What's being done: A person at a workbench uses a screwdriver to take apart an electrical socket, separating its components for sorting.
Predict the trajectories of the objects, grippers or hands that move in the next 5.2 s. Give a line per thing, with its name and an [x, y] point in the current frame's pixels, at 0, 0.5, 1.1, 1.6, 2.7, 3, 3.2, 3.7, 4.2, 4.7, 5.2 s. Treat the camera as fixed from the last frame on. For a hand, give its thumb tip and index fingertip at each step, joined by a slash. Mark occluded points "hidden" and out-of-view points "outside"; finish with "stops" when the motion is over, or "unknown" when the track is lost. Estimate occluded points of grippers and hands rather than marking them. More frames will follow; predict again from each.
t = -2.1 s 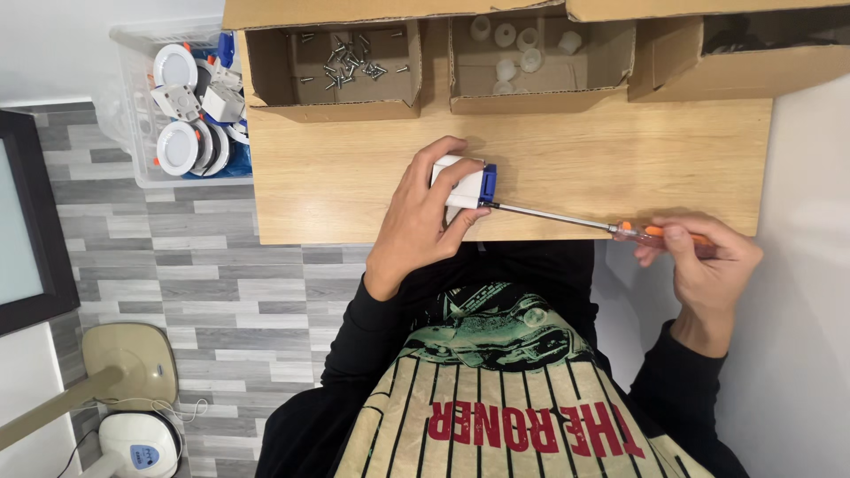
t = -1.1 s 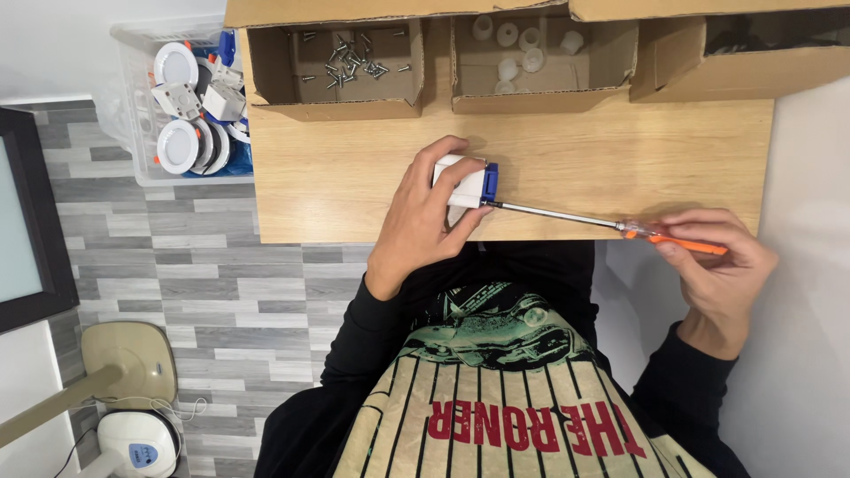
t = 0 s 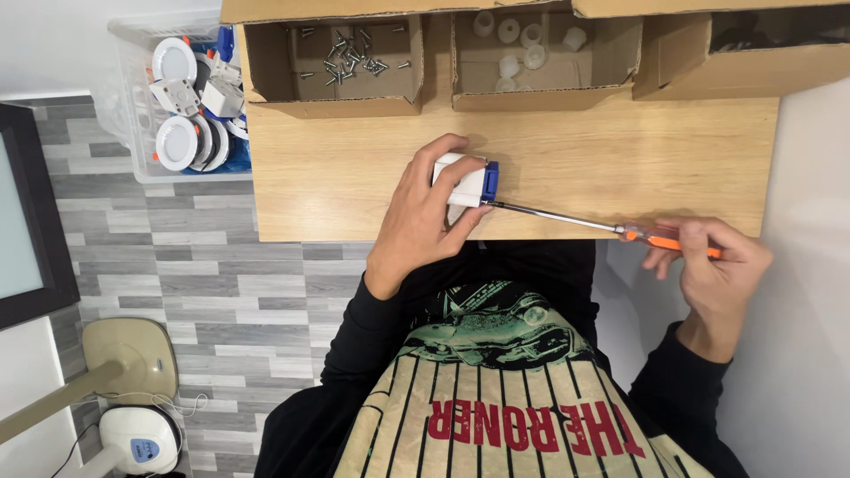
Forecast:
orange-handled screwdriver: [618, 230] [621, 226] [621, 227] [634, 226] [659, 221] [662, 216] [657, 220] [648, 221] [633, 218] [627, 222] [626, 219]
small metal screw: [485, 202] [485, 202] [485, 202] [511, 201] hidden hidden hidden hidden hidden hidden hidden
left hand: [490, 203]/[478, 163] [490, 203]/[480, 161] [493, 203]/[480, 162] [512, 218]/[501, 187] [392, 87]/[370, 69] [494, 205]/[479, 155] [497, 212]/[479, 156] [501, 212]/[488, 186] [502, 215]/[497, 182] stops
right hand: [688, 220]/[660, 226] [664, 248]/[675, 216] [660, 251]/[678, 246] [672, 251]/[693, 248] [735, 248]/[742, 228] [724, 251]/[740, 230] [731, 244]/[734, 224] [731, 230]/[729, 220] [709, 229]/[708, 219] [689, 227]/[690, 217] [669, 244]/[689, 227]

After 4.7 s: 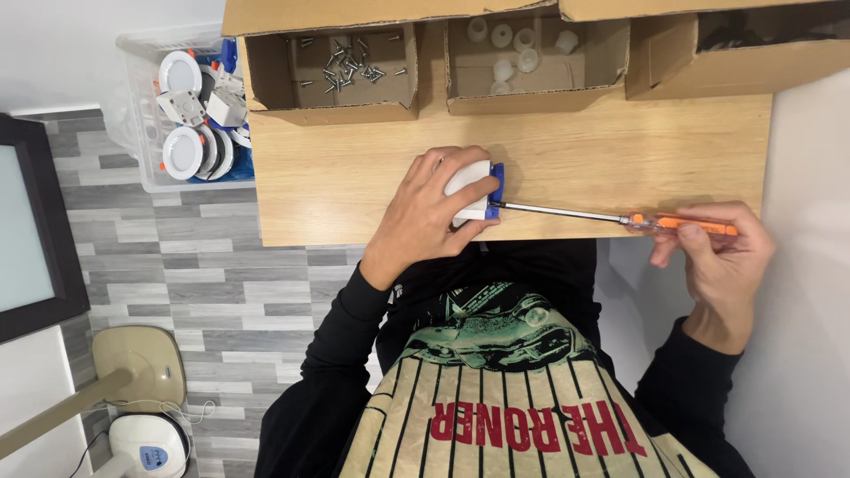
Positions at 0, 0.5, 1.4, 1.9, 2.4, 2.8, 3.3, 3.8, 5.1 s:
right hand: [685, 224]/[687, 215] [666, 242]/[685, 225] [692, 218]/[665, 213] [666, 246]/[684, 231] [673, 232]/[672, 221] [654, 244]/[678, 218] [668, 237]/[685, 224] [678, 218]/[662, 225] [660, 254]/[687, 219]

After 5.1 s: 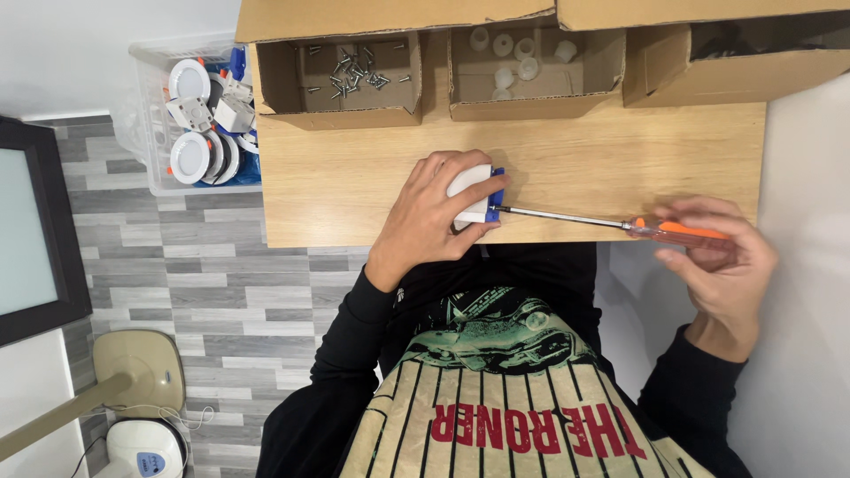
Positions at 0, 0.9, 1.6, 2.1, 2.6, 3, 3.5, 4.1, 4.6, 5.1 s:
orange-handled screwdriver: [624, 226] [620, 230] [622, 232] [629, 234] [635, 234] [644, 228] [648, 225] [644, 220] [650, 222] [636, 228]
small metal screw: [493, 207] [493, 207] [493, 207] [495, 210] [502, 209] [403, 138] hidden hidden hidden hidden
left hand: [498, 219]/[504, 181] [501, 220]/[504, 180] [487, 210]/[500, 182] [495, 209]/[500, 183] [502, 211]/[498, 206] [399, 144]/[388, 144] [373, 124]/[364, 134] [499, 219]/[486, 164] [494, 210]/[484, 193] [498, 210]/[495, 193]
right hand: [657, 256]/[684, 221] [675, 224]/[667, 218] [673, 234]/[672, 226] [670, 256]/[689, 248] [686, 257]/[703, 250] [690, 253]/[710, 247] [698, 254]/[717, 243] [718, 232]/[722, 220] [731, 237]/[736, 227] [711, 243]/[717, 227]

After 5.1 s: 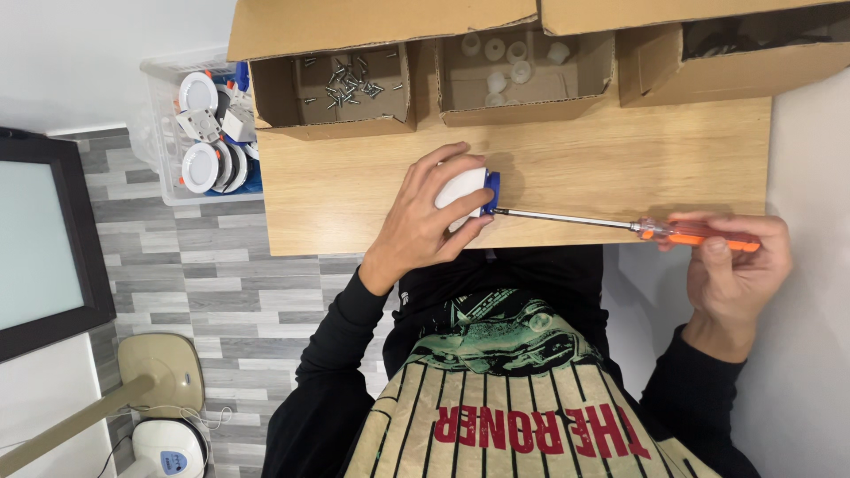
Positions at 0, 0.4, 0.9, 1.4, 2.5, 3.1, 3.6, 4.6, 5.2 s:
right hand: [711, 241]/[718, 225] [707, 237]/[710, 222] [683, 242]/[692, 223] [680, 228]/[677, 218] [672, 245]/[696, 223] [684, 236]/[694, 224] [694, 213]/[673, 220] [675, 232]/[678, 223] [677, 224]/[686, 210]

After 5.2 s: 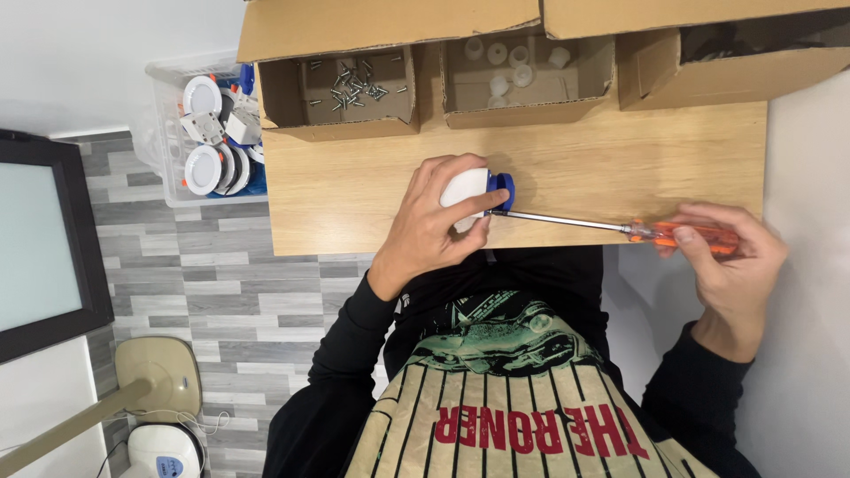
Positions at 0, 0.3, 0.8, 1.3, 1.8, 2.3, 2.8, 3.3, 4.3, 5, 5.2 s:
orange-handled screwdriver: [626, 228] [628, 224] [629, 228] [626, 231] [635, 225] [640, 233] [660, 232] [654, 214] [634, 222] [627, 222] [622, 224]
left hand: [487, 213]/[504, 196] [486, 211]/[504, 194] [488, 208]/[503, 194] [490, 209]/[505, 195] [499, 206]/[504, 196] [480, 214]/[479, 210] [372, 129]/[356, 142] [490, 215]/[472, 166] [497, 216]/[485, 197] [497, 215]/[494, 195] [496, 214]/[498, 196]
right hand: [677, 224]/[685, 210] [665, 245]/[699, 219] [682, 232]/[696, 216] [684, 224]/[678, 215] [680, 245]/[699, 237] [686, 255]/[702, 250] [707, 264]/[727, 261] [725, 238]/[731, 228] [703, 230]/[710, 222] [697, 222]/[697, 217] [693, 216]/[689, 235]

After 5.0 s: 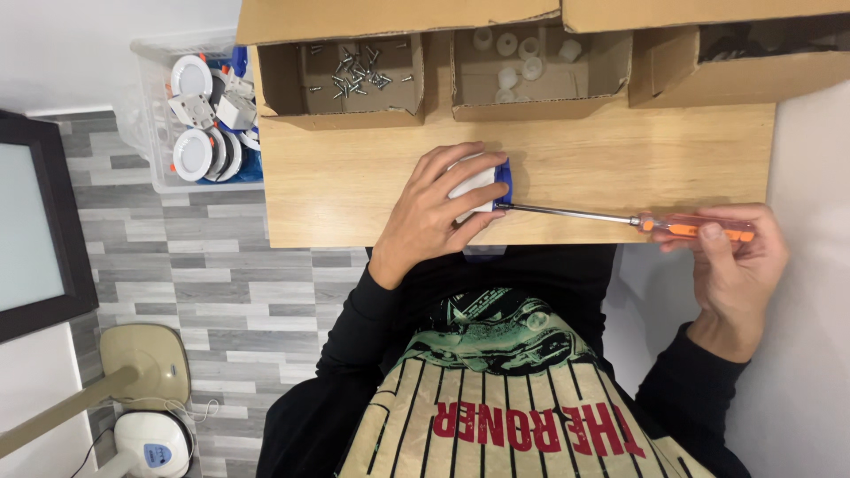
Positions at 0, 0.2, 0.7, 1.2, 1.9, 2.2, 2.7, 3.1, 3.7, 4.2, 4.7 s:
right hand: [706, 222]/[706, 217] [701, 216]/[696, 235] [687, 245]/[703, 240] [685, 236]/[685, 215] [696, 227]/[692, 222] [684, 244]/[705, 235] [687, 233]/[688, 225] [688, 244]/[700, 217] [677, 246]/[699, 229] [684, 241]/[700, 227] [699, 217]/[685, 212]

